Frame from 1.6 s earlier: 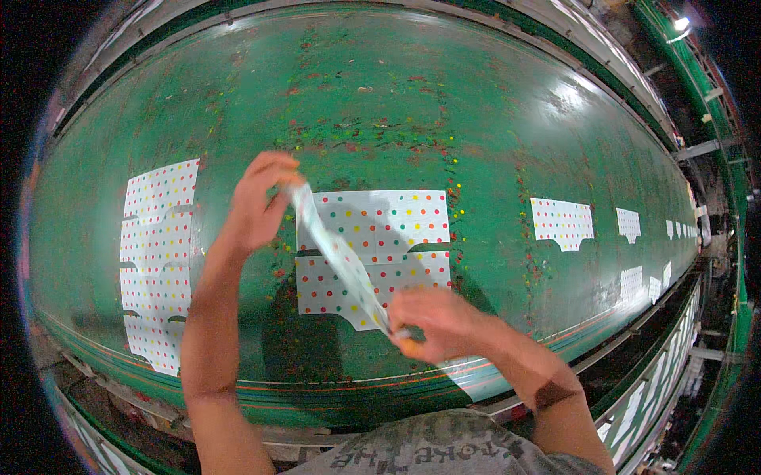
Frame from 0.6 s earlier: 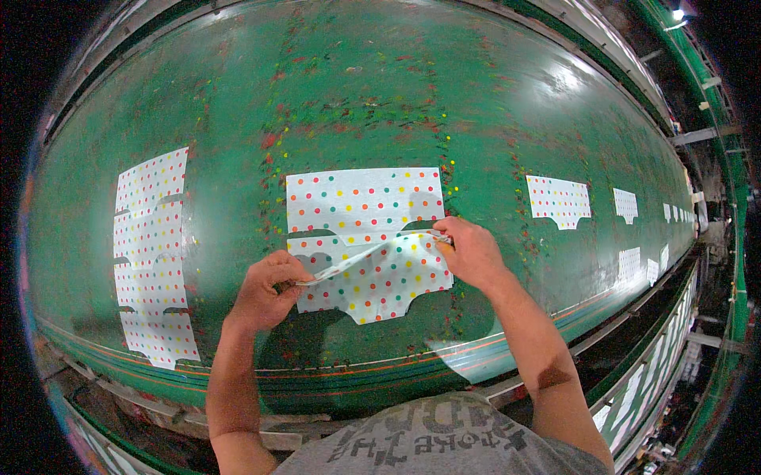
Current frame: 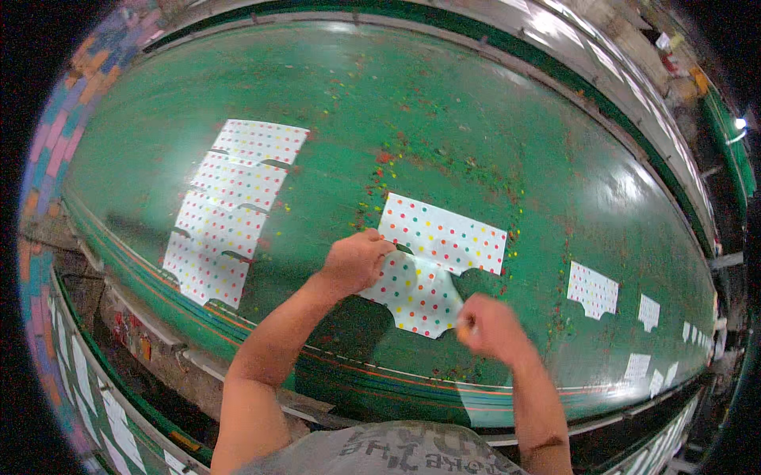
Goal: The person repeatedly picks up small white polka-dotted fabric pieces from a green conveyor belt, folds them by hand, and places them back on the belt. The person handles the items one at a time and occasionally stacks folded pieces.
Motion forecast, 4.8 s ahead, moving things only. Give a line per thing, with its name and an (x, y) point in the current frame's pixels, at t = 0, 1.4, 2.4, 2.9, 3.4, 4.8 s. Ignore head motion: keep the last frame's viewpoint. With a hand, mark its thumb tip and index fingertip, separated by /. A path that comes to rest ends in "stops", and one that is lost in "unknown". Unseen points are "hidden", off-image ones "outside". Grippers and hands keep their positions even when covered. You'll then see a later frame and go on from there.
stack of polka-dot fabric pieces: (416, 294) (364, 439) (217, 337) (182, 312) (166, 299) (159, 242)
left hand: (380, 258)/(389, 248) (272, 410)/(279, 397) (172, 311)/(173, 298) (149, 300)/(149, 291) (138, 271)/(140, 263) (143, 198)/(143, 190)
right hand: (461, 325)/(465, 323) (446, 460)/(449, 452) (268, 366)/(262, 353) (221, 338)/(215, 328) (195, 330)/(193, 316) (300, 154)/(306, 152)

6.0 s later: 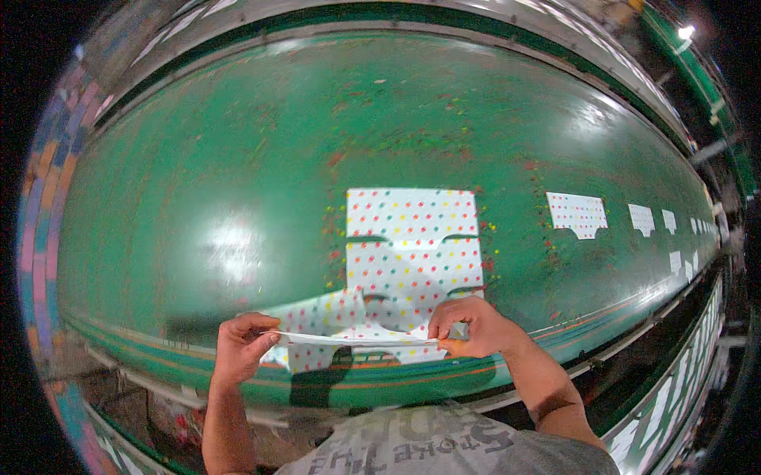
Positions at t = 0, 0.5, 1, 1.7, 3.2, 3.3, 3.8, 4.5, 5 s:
white polka-dot fabric piece: (357, 341) (308, 331) hidden hidden hidden hidden hidden hidden hidden
white polka-dot fabric piece: (413, 215) (413, 215) (413, 215) (410, 215) (513, 368) (511, 370) (413, 284) (411, 272) (395, 304)
left hand: (278, 332)/(276, 322) (248, 325)/(241, 314) (240, 314)/(224, 300) (337, 231)/(337, 215) (470, 391)/(479, 382) (463, 392)/(472, 383) (352, 258)/(350, 244) (352, 254)/(346, 240) (350, 250)/(355, 238)
right hand: (437, 345)/(445, 340) (370, 294)/(370, 288) (399, 269)/(401, 262) (472, 197)/(475, 193) (564, 324)/(565, 321) (557, 330)/(556, 328) (477, 254)/(477, 252) (475, 243)/(477, 238) (457, 339)/(461, 332)

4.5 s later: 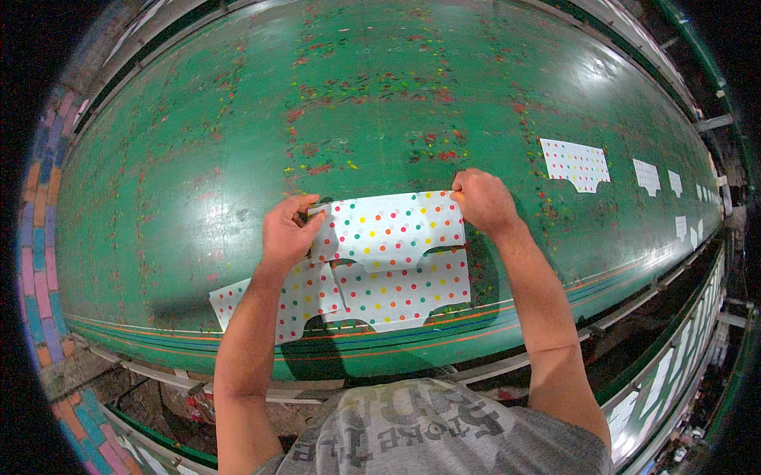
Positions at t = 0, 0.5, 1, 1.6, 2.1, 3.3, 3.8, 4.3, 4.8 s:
stack of polka-dot fabric pieces: (295, 302) (295, 302) (295, 302) (295, 302) (295, 302) (283, 281) (270, 273) (322, 343) (516, 307)
white polka-dot fabric piece: (386, 229) (363, 268) (426, 309) (397, 292) (388, 297) (481, 458) (550, 457) (616, 429) (631, 400)
left hand: (320, 215)/(313, 200) (316, 211)/(321, 197) (348, 339)/(349, 337) (335, 283)/(332, 277) (234, 305)/(226, 293) (228, 290)/(224, 280) (225, 283)/(220, 275) (279, 337)/(244, 303) (503, 281)/(493, 224)
right hand: (458, 195)/(459, 189) (431, 307)/(436, 299) (508, 304)/(504, 303) (466, 253)/(465, 249) (449, 286)/(457, 281) (537, 455)/(534, 442) (584, 453)/(581, 442) (631, 423)/(625, 417) (644, 403)/(637, 398)

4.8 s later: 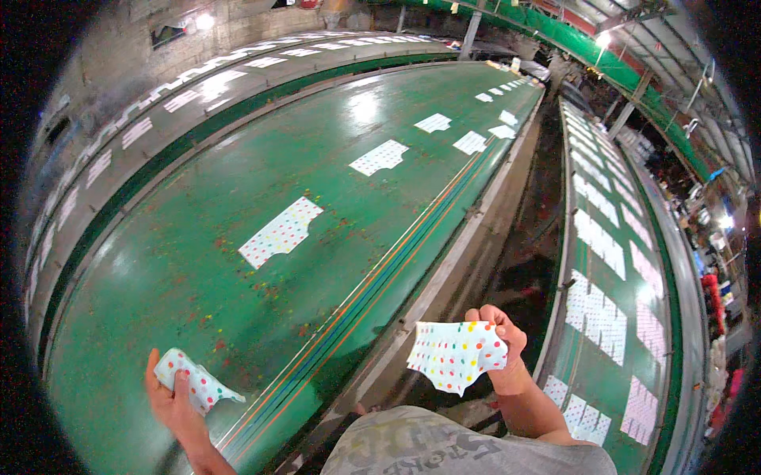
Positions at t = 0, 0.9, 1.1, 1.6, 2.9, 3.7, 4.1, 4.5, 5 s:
stack of polka-dot fabric pieces: (196, 382) (357, 284) (344, 268) stops
white polka-dot fabric piece: (457, 353) (503, 238) (479, 224) (411, 226) (286, 239) (287, 238) (311, 222) (393, 178) (398, 163)
left hand: (183, 374)/(158, 351) (309, 309)/(292, 289) (350, 295)/(333, 279) (342, 256)/(358, 246) (247, 262)/(243, 261) (247, 259)/(241, 254) (258, 232)/(259, 224) (364, 187)/(364, 184) (370, 176)/(368, 177)
right hand: (503, 327)/(493, 331) (530, 223)/(523, 229) (493, 203)/(485, 212) (448, 172)/(443, 182) (308, 203)/(306, 204) (307, 208)/(309, 206) (349, 208)/(347, 201) (418, 159)/(416, 157) (412, 143)/(410, 144)

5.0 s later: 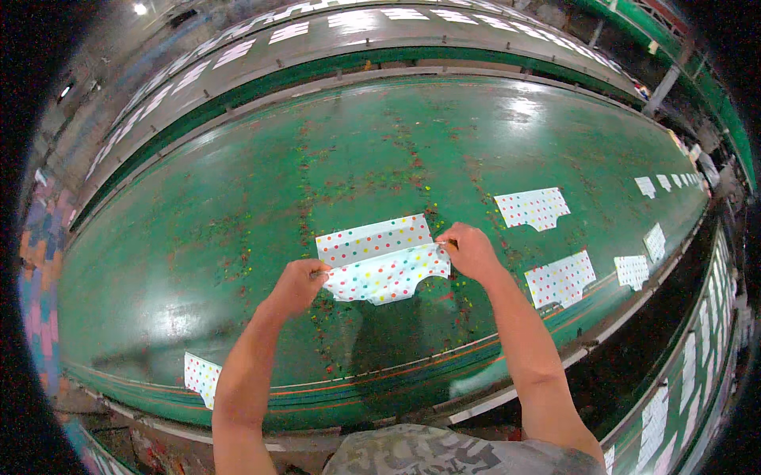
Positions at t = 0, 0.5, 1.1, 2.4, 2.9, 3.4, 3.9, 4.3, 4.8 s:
stack of polka-dot fabric pieces: (204, 378) (204, 378) (204, 378) (230, 382) (229, 376) (278, 418) (550, 409) (622, 346) (671, 262)
white polka-dot fabric piece: (386, 273) (375, 253) (359, 276) (336, 448) outside outside outside (622, 454) (668, 379)
left hand: (324, 278)/(326, 274) (320, 248)/(321, 240) (324, 249)/(328, 240) (200, 371)/(193, 369) (193, 360)/(191, 359) (248, 380)/(235, 346) (495, 366)/(493, 327) (589, 310)/(589, 284) (639, 258)/(639, 242)
right hand: (444, 245)/(441, 243) (422, 224)/(422, 218) (386, 294)/(388, 288) (372, 457)/(372, 447) outside/(392, 469) (517, 473)/(511, 471) (603, 472)/(600, 468) (616, 462)/(615, 455) (664, 396)/(659, 386)

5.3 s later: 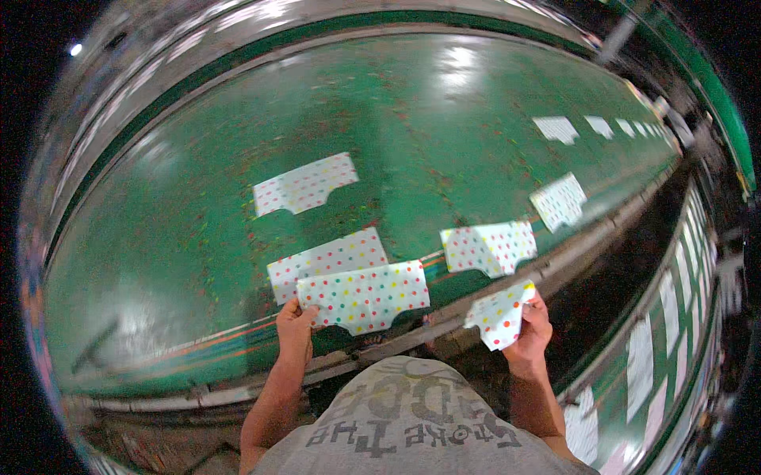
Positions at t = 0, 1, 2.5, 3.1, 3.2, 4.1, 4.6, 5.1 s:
stack of polka-dot fabric pieces: (363, 297) (368, 298) (452, 191) (439, 213) (434, 214) (347, 295) (331, 274) (327, 292)
white polka-dot fabric piece: (502, 315) (426, 208) hidden (474, 168) stops
left hand: (316, 308)/(313, 296) (322, 304)/(318, 299) (400, 172)/(393, 158) (434, 225)/(423, 200) (435, 221)/(420, 199) (296, 288)/(294, 276) (280, 280)/(275, 270) (276, 281)/(278, 269)
right hand: (527, 309)/(516, 288) (476, 215)/(472, 205) (509, 192)/(504, 188) (482, 213)/(483, 208) (479, 214)/(481, 209) (411, 266)/(408, 259) (377, 241)/(378, 236) (378, 283)/(377, 274)

